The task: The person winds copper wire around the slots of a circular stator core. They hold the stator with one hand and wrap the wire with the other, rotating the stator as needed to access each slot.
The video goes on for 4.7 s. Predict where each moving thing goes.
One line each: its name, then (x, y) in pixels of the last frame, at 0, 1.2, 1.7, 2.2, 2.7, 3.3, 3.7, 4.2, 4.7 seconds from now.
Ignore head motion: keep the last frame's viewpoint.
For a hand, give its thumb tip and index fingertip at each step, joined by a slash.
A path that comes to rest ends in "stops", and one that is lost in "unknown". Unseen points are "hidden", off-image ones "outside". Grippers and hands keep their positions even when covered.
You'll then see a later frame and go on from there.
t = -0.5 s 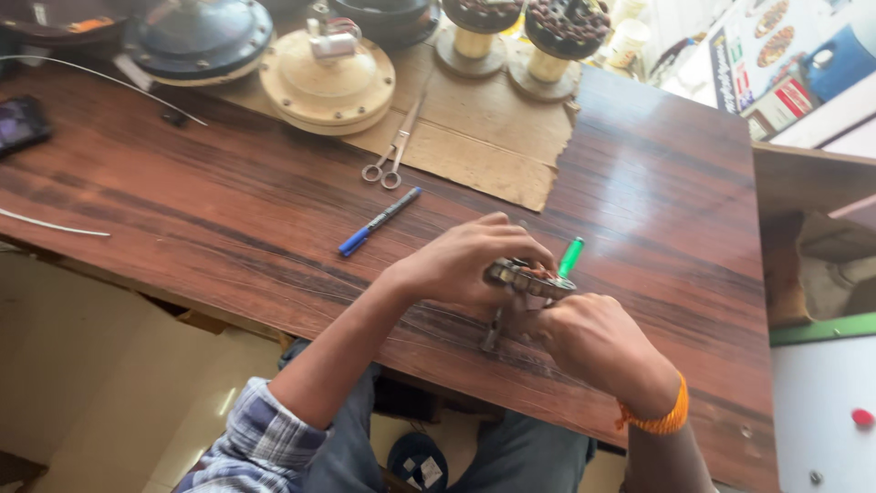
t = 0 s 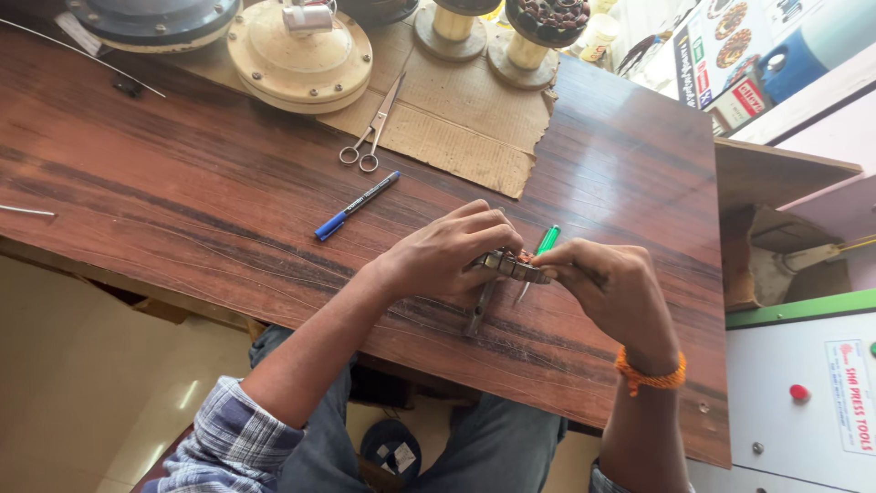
circular stator core with shaft: (512, 266) (523, 259) (500, 251) (524, 265) (522, 235) (525, 238) (521, 261) (511, 266) (513, 254)
thin copper wire: (531, 260) (540, 243) (523, 261) hidden hidden (547, 229) (533, 245) (522, 254) (523, 251)
left hand: (501, 278)/(516, 247) (511, 245)/(555, 192) (515, 246)/(550, 208) (506, 300)/(557, 242) (511, 246)/(546, 226) (513, 250)/(521, 224) (512, 274)/(527, 233) (511, 248)/(525, 212) (512, 245)/(521, 232)
right hand: (546, 265)/(541, 256) (547, 222)/(553, 219) (522, 269)/(532, 267) (506, 305)/(513, 304) (520, 274)/(520, 268) (560, 221)/(558, 219) (532, 218)/(533, 212) (525, 239)/(531, 236) (513, 298)/(503, 285)

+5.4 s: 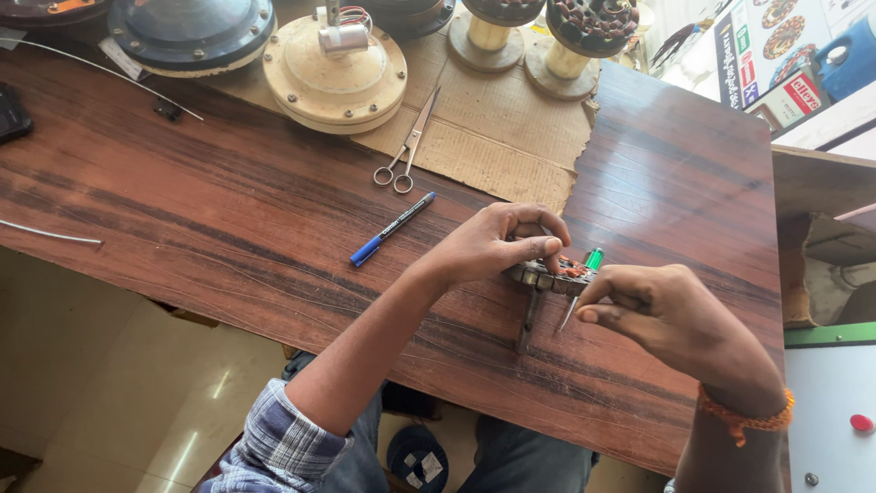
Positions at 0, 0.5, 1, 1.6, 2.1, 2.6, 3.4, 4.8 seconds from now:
circular stator core with shaft: (550, 277) (559, 277) (562, 282) (570, 282) (580, 279) (565, 274) (555, 272) (580, 272)
thin copper wire: (571, 278) hidden hidden hidden hidden (586, 248) (574, 271) hidden
left hand: (559, 246)/(567, 244) (553, 316)/(594, 256) (548, 299)/(591, 270) (548, 289)/(578, 262) (543, 292)/(568, 269) (576, 241)/(571, 167) (569, 264)/(586, 237) (591, 265)/(584, 178)
right hand: (588, 319)/(584, 313) (549, 341)/(559, 336) (585, 350)/(573, 343) (595, 268)/(595, 266) (587, 241)/(587, 241) (597, 220)/(607, 218) (570, 311)/(574, 304) (593, 230)/(597, 225)

